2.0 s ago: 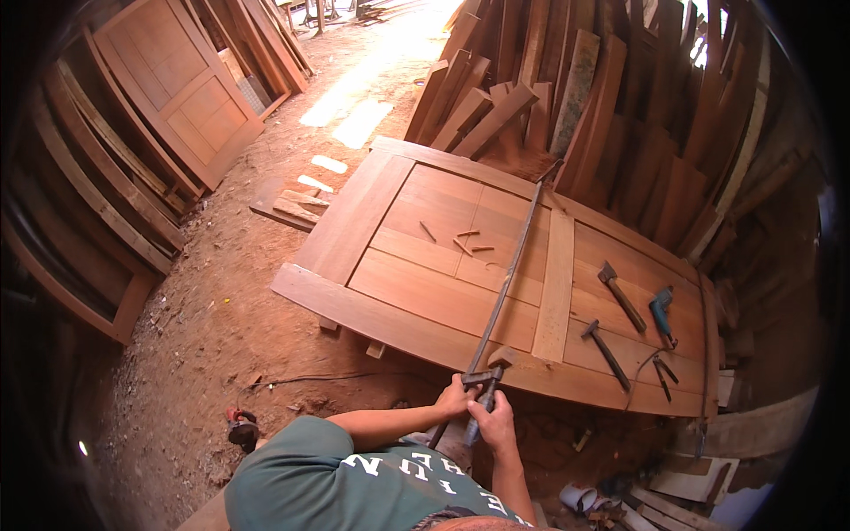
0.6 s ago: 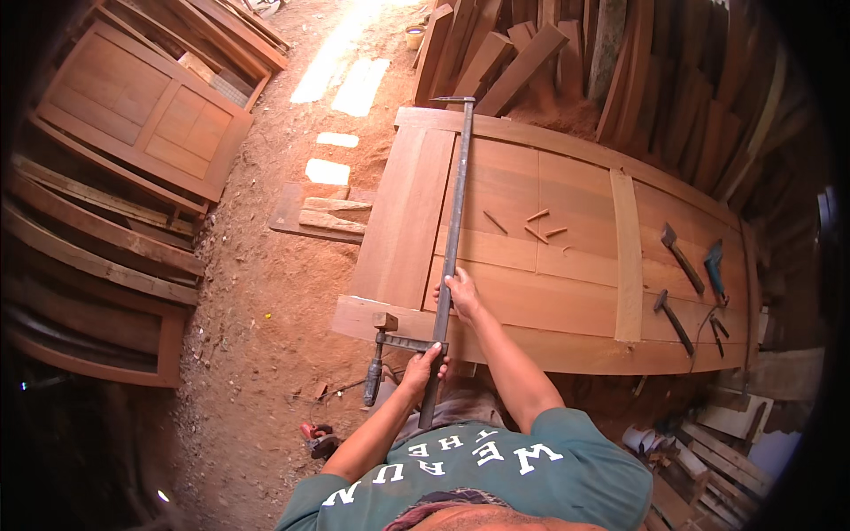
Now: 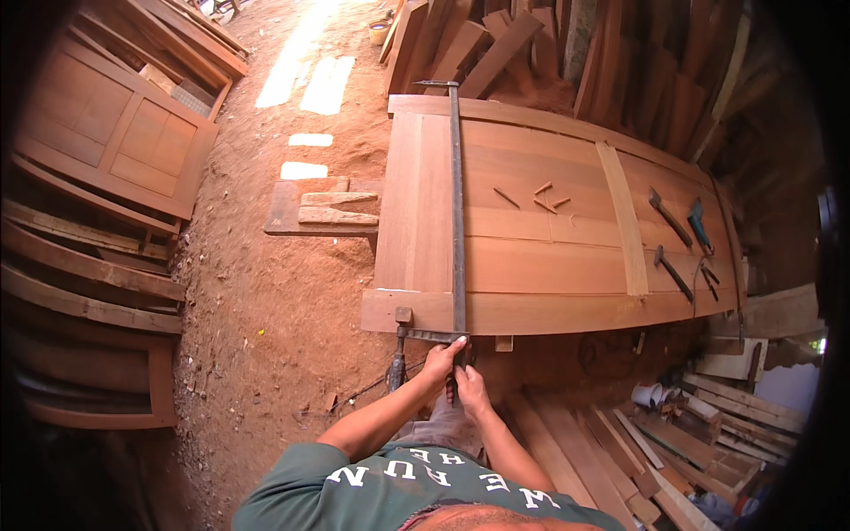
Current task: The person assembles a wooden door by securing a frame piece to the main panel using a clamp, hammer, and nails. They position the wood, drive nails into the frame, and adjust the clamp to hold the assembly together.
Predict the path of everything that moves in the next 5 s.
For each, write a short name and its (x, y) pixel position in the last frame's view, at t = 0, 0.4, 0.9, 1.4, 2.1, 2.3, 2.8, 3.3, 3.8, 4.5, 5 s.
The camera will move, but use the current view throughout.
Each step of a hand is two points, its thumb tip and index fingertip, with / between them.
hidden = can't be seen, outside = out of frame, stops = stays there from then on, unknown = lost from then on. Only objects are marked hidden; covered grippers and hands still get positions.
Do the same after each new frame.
long metal bar clamp: (458, 239) (464, 244) (460, 248) (460, 252) (458, 265) (458, 264) (458, 253) (463, 255) (461, 258) (421, 240) (421, 240)
left hand: (462, 336)/(467, 346) (469, 354)/(478, 362) (459, 372)/(469, 381) (459, 348)/(464, 356) (460, 350)/(465, 361) (460, 350)/(465, 361) (461, 349)/(466, 359) (431, 366)/(432, 358) (426, 386)/(433, 380) (391, 387)/(385, 378) (389, 386)/(390, 381)
right hand: (456, 366)/(452, 374) (466, 365)/(459, 372) (456, 383)/(452, 382) (450, 389)/(448, 396) (384, 388)/(397, 370) (387, 387)/(398, 372) (390, 389)/(388, 383) (395, 388)/(391, 388) (485, 384)/(489, 373) (590, 343)/(590, 337) (615, 340)/(614, 335)

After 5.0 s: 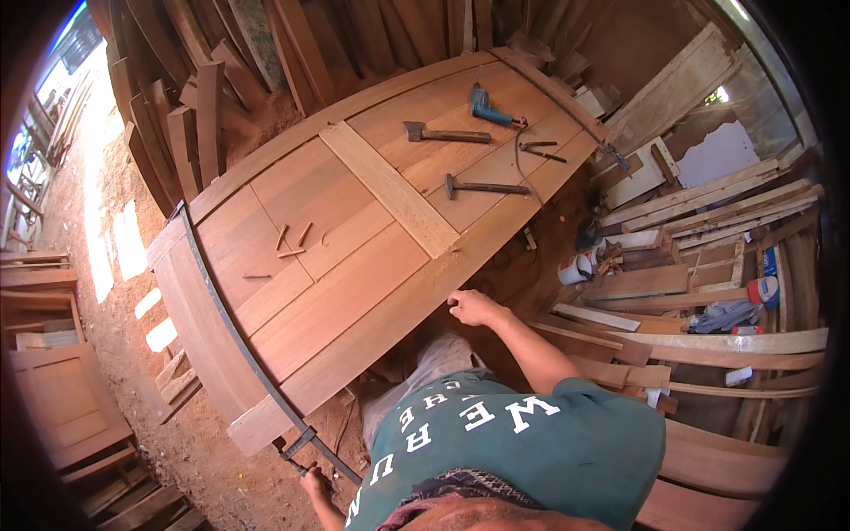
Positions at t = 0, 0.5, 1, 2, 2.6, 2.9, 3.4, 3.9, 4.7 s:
long metal bar clamp: (244, 348) (235, 362) (245, 346) (234, 373) (232, 366) (238, 377) (238, 381) (233, 382) (231, 380)
hatchet with wooden handle: (445, 135) (445, 135) (439, 145) (340, 325) (335, 313) stops
left hand: (317, 469)/(317, 463) (308, 485)/(310, 495) (314, 472)/(312, 474) (330, 465)/(330, 456) (335, 463)/(334, 457) (328, 458)/(328, 456) (330, 438)/(331, 443) (330, 454)/(338, 444) (234, 426)/(231, 414)
right hand: (452, 310)/(451, 302) (464, 185)/(464, 169) (438, 154)/(440, 153) (361, 334)/(362, 322) (348, 425)/(353, 420) (352, 483)/(350, 469) (309, 479)/(313, 475) (326, 473)/(331, 475) (319, 476)/(322, 471)

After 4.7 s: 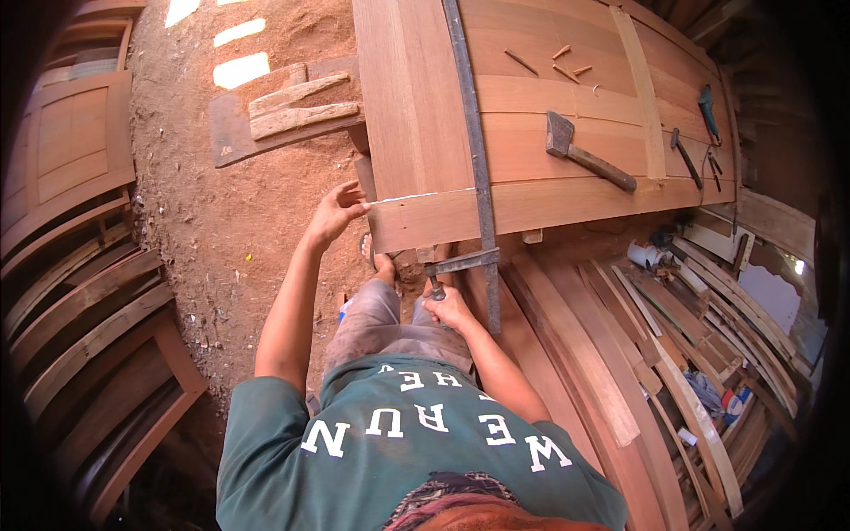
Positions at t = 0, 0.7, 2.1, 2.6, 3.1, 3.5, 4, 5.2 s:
hatchet with wooden handle: (587, 158) (587, 158) (428, 260) (430, 260) (437, 251) (445, 241) (476, 176) (377, 13)
left hand: (367, 203)/(358, 184) (380, 204)/(374, 192) (391, 209)/(387, 195) (394, 207)/(391, 192) (395, 207)/(391, 193) (399, 208)/(393, 193) (396, 211)/(390, 197) (418, 215)/(411, 204)
right hand: (423, 303)/(426, 298) (456, 281)/(459, 264) (420, 262)/(437, 255) (420, 260)/(438, 258) (425, 253)/(441, 254) (427, 248)/(440, 251) (463, 193)/(477, 182) (374, 18)/(381, 13)

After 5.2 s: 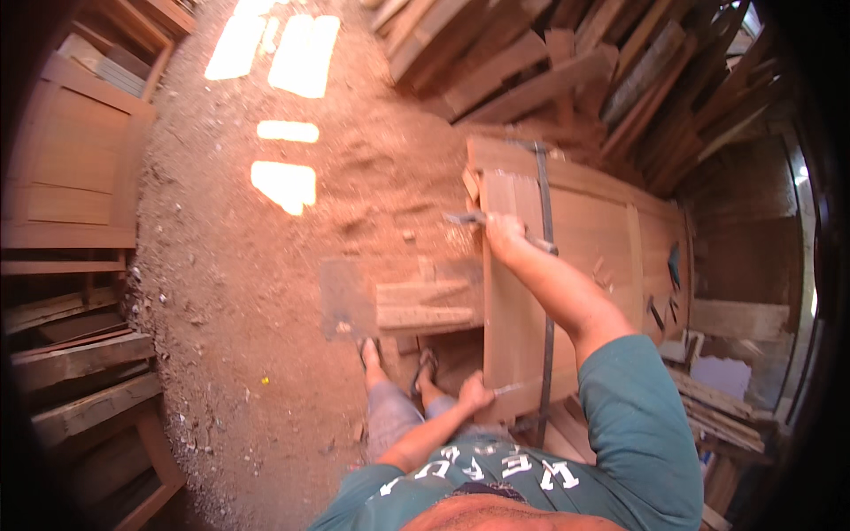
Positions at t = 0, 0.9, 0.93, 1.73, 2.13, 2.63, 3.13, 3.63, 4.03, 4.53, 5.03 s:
hatchet with wooden handle: (497, 226) (459, 354) (457, 358) (495, 370) (549, 361) (580, 370) (577, 377) stops
left hand: (497, 391)/(485, 380) (452, 407)/(434, 386) (440, 407)/(423, 389) (369, 423)/(360, 417) (351, 440)/(342, 434) (351, 429)/(345, 424) (335, 408)/(328, 397) (324, 405)/(318, 394) (325, 401)/(321, 391) (324, 403)/(320, 393) (328, 408)/(325, 400)
right hand: (490, 227)/(492, 220) (461, 358)/(463, 347) (464, 360)/(467, 350) (489, 375)/(487, 367) (537, 368)/(540, 366) (553, 386)/(560, 372) (498, 398)/(503, 377) (486, 404)/(488, 383) (496, 405)/(498, 386) (533, 387)/(536, 371) (523, 394)/(529, 375)

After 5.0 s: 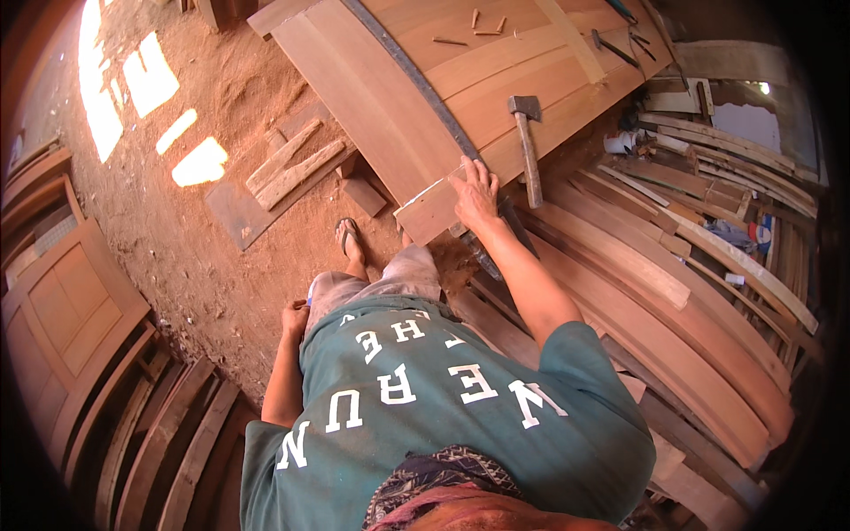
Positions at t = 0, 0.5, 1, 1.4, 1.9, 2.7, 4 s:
long metal bar clamp: (460, 135) (449, 129) (434, 134) (438, 138) stops
left hand: (307, 307)/(305, 301) (300, 293)/(297, 285) (416, 284)/(419, 274) (476, 268)/(484, 249) stops
right hand: (467, 192)/(460, 168) (476, 254)/(487, 242) (469, 272)/(469, 265) (467, 272)/(471, 268) (466, 272)/(472, 266) (466, 275)/(473, 273) (463, 274)/(461, 265)

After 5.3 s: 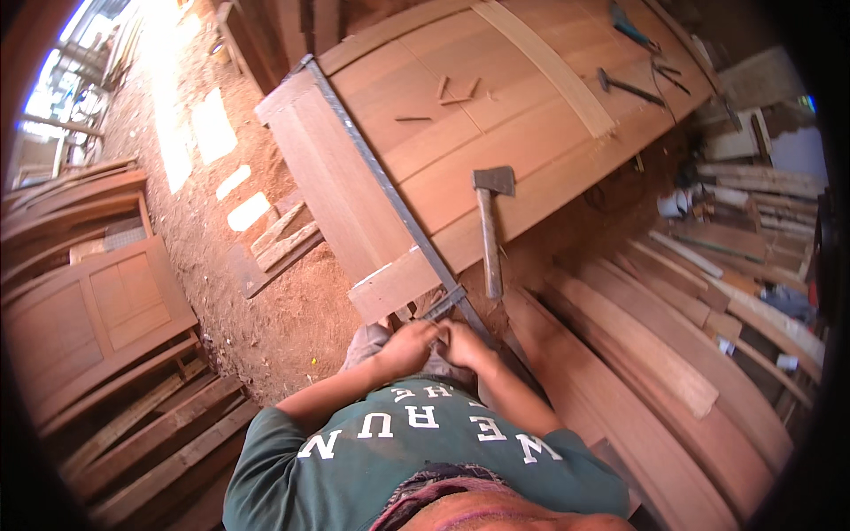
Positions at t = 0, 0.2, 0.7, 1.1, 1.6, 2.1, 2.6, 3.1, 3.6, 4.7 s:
long metal bar clamp: (401, 210) (356, 131) stops
hatchet with wooden handle: (489, 226) (489, 224) (478, 243) (372, 218) (268, 32) (282, 42) (282, 73) (299, 120) (291, 130) (297, 139)
left hand: (430, 348)/(443, 329) (381, 322)/(384, 301) (298, 217)/(297, 206) (310, 153)/(310, 159) (319, 160)/(318, 159) (316, 158)/(315, 158) (319, 162)/(317, 163) (281, 115)/(284, 121) stops
right hand: (438, 341)/(437, 324) (467, 256)/(482, 237) (463, 230)/(468, 230) (365, 230)/(378, 217) (261, 46)/(263, 42) (276, 53)/(278, 52) (281, 81)/(285, 81) (294, 125)/(303, 115) (287, 137)/(299, 128) (296, 147)/(306, 138)

